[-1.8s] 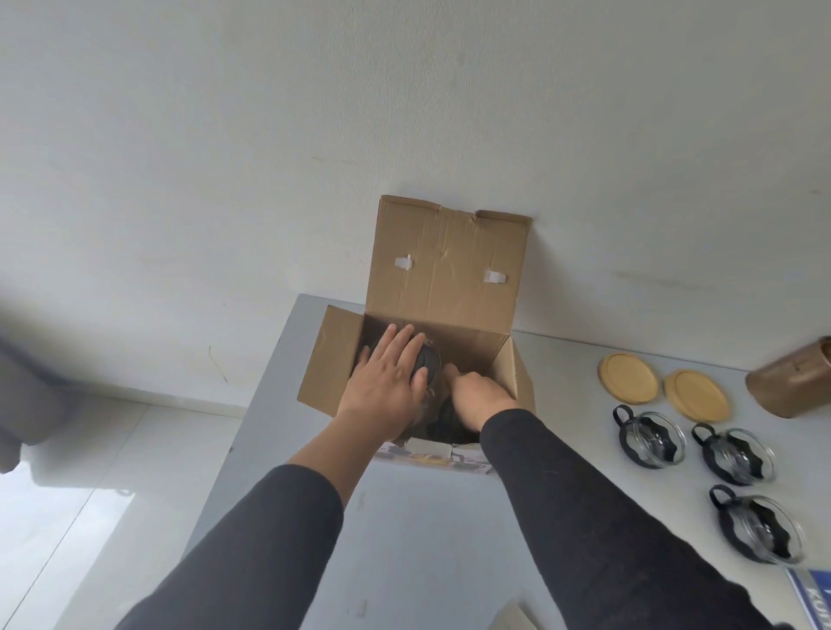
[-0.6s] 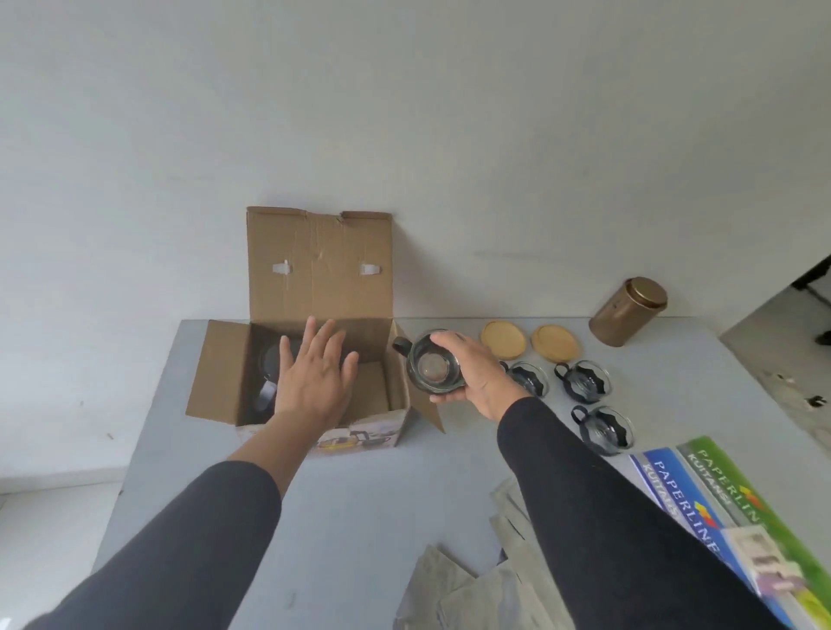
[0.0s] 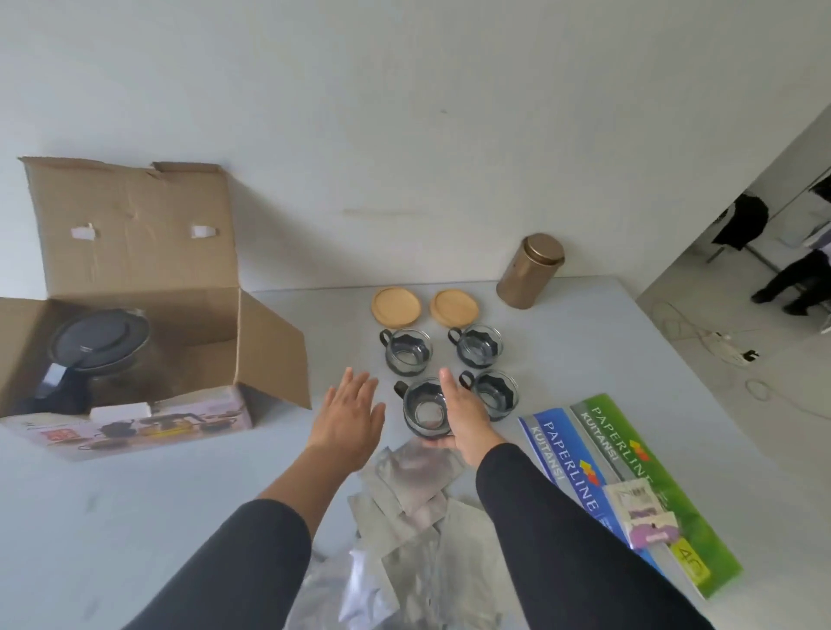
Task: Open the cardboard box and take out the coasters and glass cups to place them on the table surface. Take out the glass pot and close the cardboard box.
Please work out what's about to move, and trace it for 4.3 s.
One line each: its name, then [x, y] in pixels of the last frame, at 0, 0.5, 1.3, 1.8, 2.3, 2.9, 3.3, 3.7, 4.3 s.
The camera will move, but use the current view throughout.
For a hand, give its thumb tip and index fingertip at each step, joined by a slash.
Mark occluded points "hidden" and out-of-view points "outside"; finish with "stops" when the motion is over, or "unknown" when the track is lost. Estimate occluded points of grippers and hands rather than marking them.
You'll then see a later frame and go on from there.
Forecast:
red cardboard box: [140, 357] [140, 357] [140, 357] [140, 357] [140, 357] [162, 357] [165, 357] [161, 361] [135, 356]
glass pot with black lid: [104, 357] [104, 357] [104, 357] [104, 357] [104, 357] [96, 353] [122, 342] [112, 307] [302, 289]
left hand: [380, 398]/[374, 371] [376, 425]/[368, 389] [369, 433]/[368, 394] [341, 364]/[349, 340] [75, 344]/[95, 313] [26, 358]/[45, 334] [27, 358]/[44, 336] [15, 367]/[45, 344] [272, 355]/[258, 317]
right hand: [442, 366]/[434, 383] [438, 372]/[430, 382] [440, 377]/[436, 382] [400, 310]/[396, 325] [181, 328]/[176, 338] [16, 376]/[66, 396] [62, 348]/[119, 361] [110, 285]/[112, 302] [383, 241]/[349, 295]

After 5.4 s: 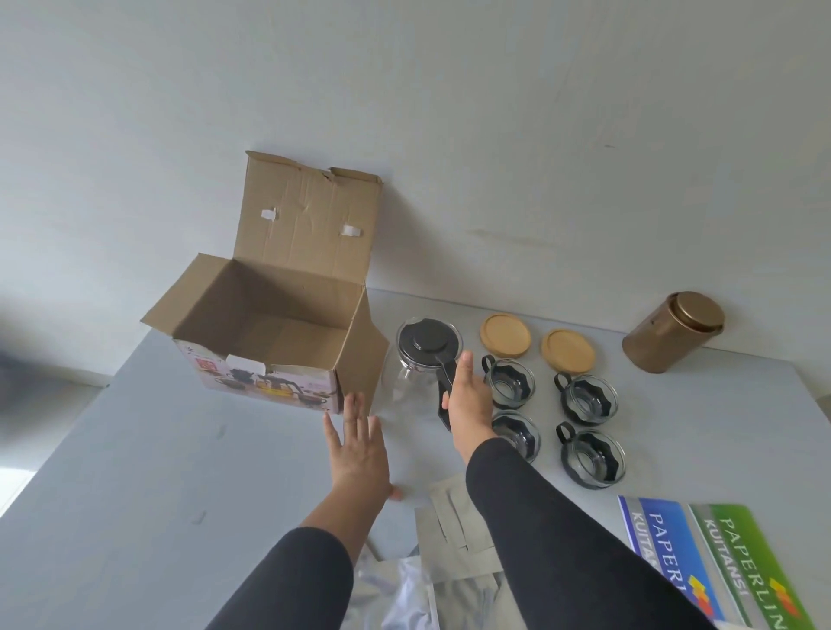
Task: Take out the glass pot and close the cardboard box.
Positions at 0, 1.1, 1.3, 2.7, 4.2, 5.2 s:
red cardboard box: [279, 325] [279, 325] [276, 322] [216, 309] [231, 318] [213, 335]
left hand: [399, 483]/[374, 406] [181, 321]/[142, 327] [186, 325]/[169, 329] [181, 321]/[181, 306] [145, 257]/[162, 238] [127, 339]/[141, 307]
right hand: [465, 349]/[441, 370] [301, 337]/[307, 348] [302, 348]/[321, 354] [227, 312]/[208, 335] [300, 302]/[283, 258] [246, 353]/[249, 331]

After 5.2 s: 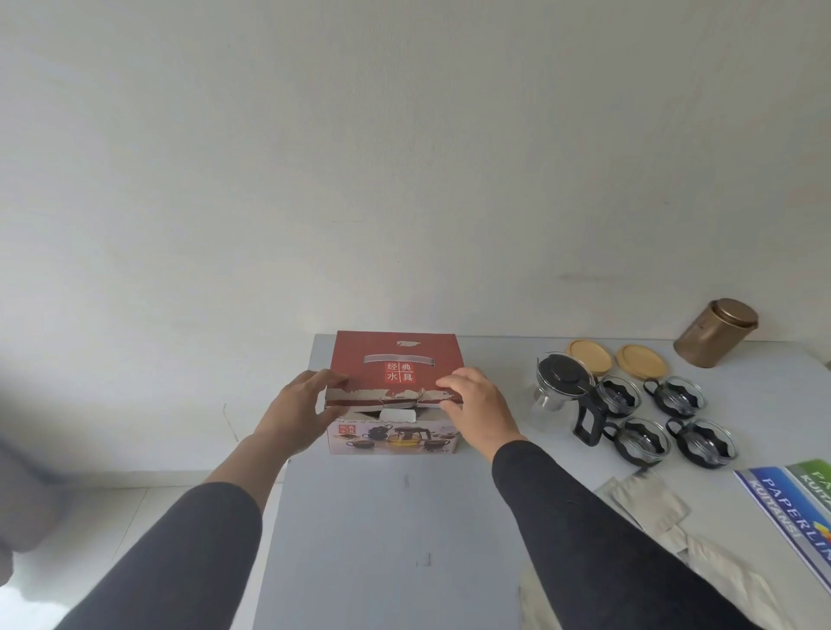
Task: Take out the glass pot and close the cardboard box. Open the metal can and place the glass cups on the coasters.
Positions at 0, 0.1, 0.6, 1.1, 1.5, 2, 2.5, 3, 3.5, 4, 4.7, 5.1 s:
left hand: [343, 406]/[345, 378] [343, 405]/[345, 379] [352, 408]/[346, 382] [343, 399]/[338, 372] [331, 389]/[332, 380] [330, 384]/[331, 375] [346, 387]/[352, 360] [355, 369]/[346, 341] [436, 332]/[414, 297] [620, 345]/[584, 303] [746, 361]/[722, 318] [759, 358]/[716, 316]
right hand: [447, 400]/[439, 382] [447, 401]/[439, 385] [428, 394]/[438, 399] [407, 374]/[411, 368] [400, 382]/[405, 370] [404, 370]/[411, 363] [408, 379]/[406, 357] [411, 358]/[413, 341] [482, 325]/[484, 316] [663, 331]/[655, 326] [793, 338]/[788, 326] [764, 306]/[763, 293]

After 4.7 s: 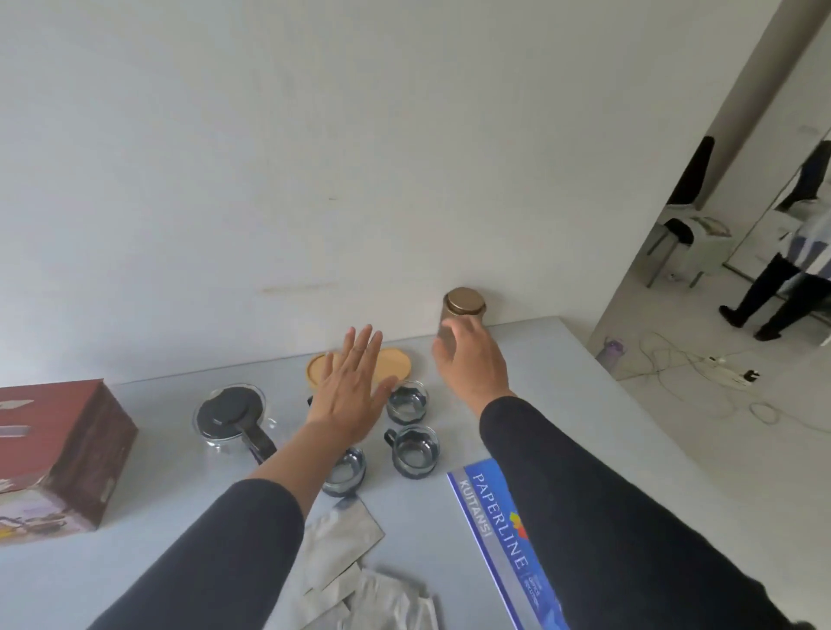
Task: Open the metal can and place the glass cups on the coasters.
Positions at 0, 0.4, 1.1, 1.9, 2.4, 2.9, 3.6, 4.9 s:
bronze metal can lid: [465, 301] [465, 300] [455, 302] [464, 299] [494, 336] [485, 383] stops
left hand: [392, 370]/[374, 325] [473, 350]/[435, 312] [480, 316]/[444, 296] [483, 318]/[449, 297] [459, 368]/[440, 346] [452, 397]/[444, 373] [443, 405]/[433, 375] [435, 492]/[382, 470]
right hand: [438, 336]/[445, 322] [470, 295]/[477, 281] [455, 303]/[463, 289] [466, 308]/[472, 285] [488, 344]/[501, 325] [480, 392]/[486, 368] [474, 390]/[483, 363] [402, 402]/[413, 371]

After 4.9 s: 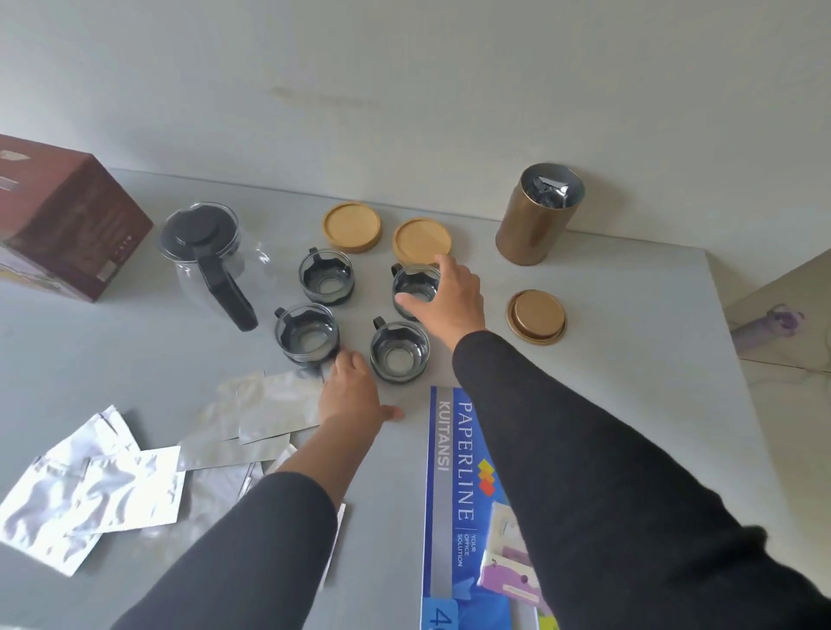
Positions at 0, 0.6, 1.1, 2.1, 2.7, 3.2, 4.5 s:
glass cup with black handle: [415, 287] [424, 288] [467, 349] [471, 355] [471, 355] [471, 355] [420, 228]
round wooden coaster: [422, 242] [422, 242] [422, 242] [414, 240] [405, 285] [407, 303] [407, 303]
right hand: [399, 293]/[435, 260] [404, 302]/[429, 264] [446, 368]/[464, 321] [403, 265]/[424, 221] [421, 313]/[396, 249] [430, 303]/[429, 256] [396, 255]/[427, 205]

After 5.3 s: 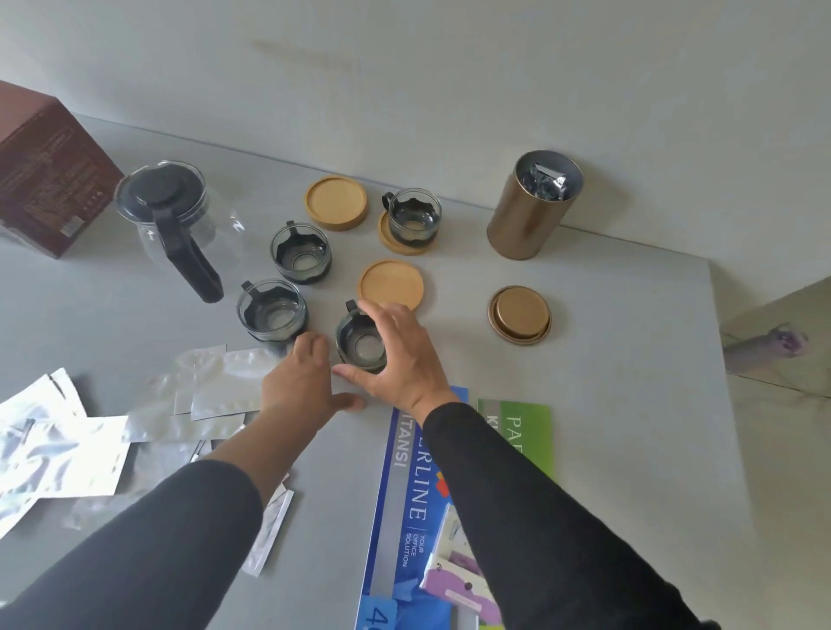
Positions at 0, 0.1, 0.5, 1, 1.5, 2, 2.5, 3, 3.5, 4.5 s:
glass cup with black handle: [364, 340] [364, 341] [392, 281] [388, 273] [397, 277] stops
glass cup with black handle: [301, 252] [301, 252] [301, 252] [301, 252] [301, 252] [301, 240] [345, 332] [338, 365] [345, 365] [345, 365]
round wooden coaster: [336, 203] [336, 203] [336, 203] [336, 203] [336, 203] [336, 203] [336, 203] [336, 203] [332, 204] [309, 265]
left hand: [368, 395]/[327, 334] [368, 394]/[327, 333] [364, 394]/[322, 331] [355, 393]/[324, 345] [242, 356]/[189, 325] [243, 365]/[185, 301] [243, 365]/[185, 298] [256, 356]/[180, 290] stops
right hand: [335, 365]/[362, 303] [338, 368]/[362, 306] [371, 302]/[390, 243] [365, 285]/[385, 229] [265, 249]/[305, 198] [265, 255]/[306, 213] [302, 345]/[354, 301] [309, 328]/[352, 294] [302, 210]/[326, 174] [279, 288]/[290, 230]

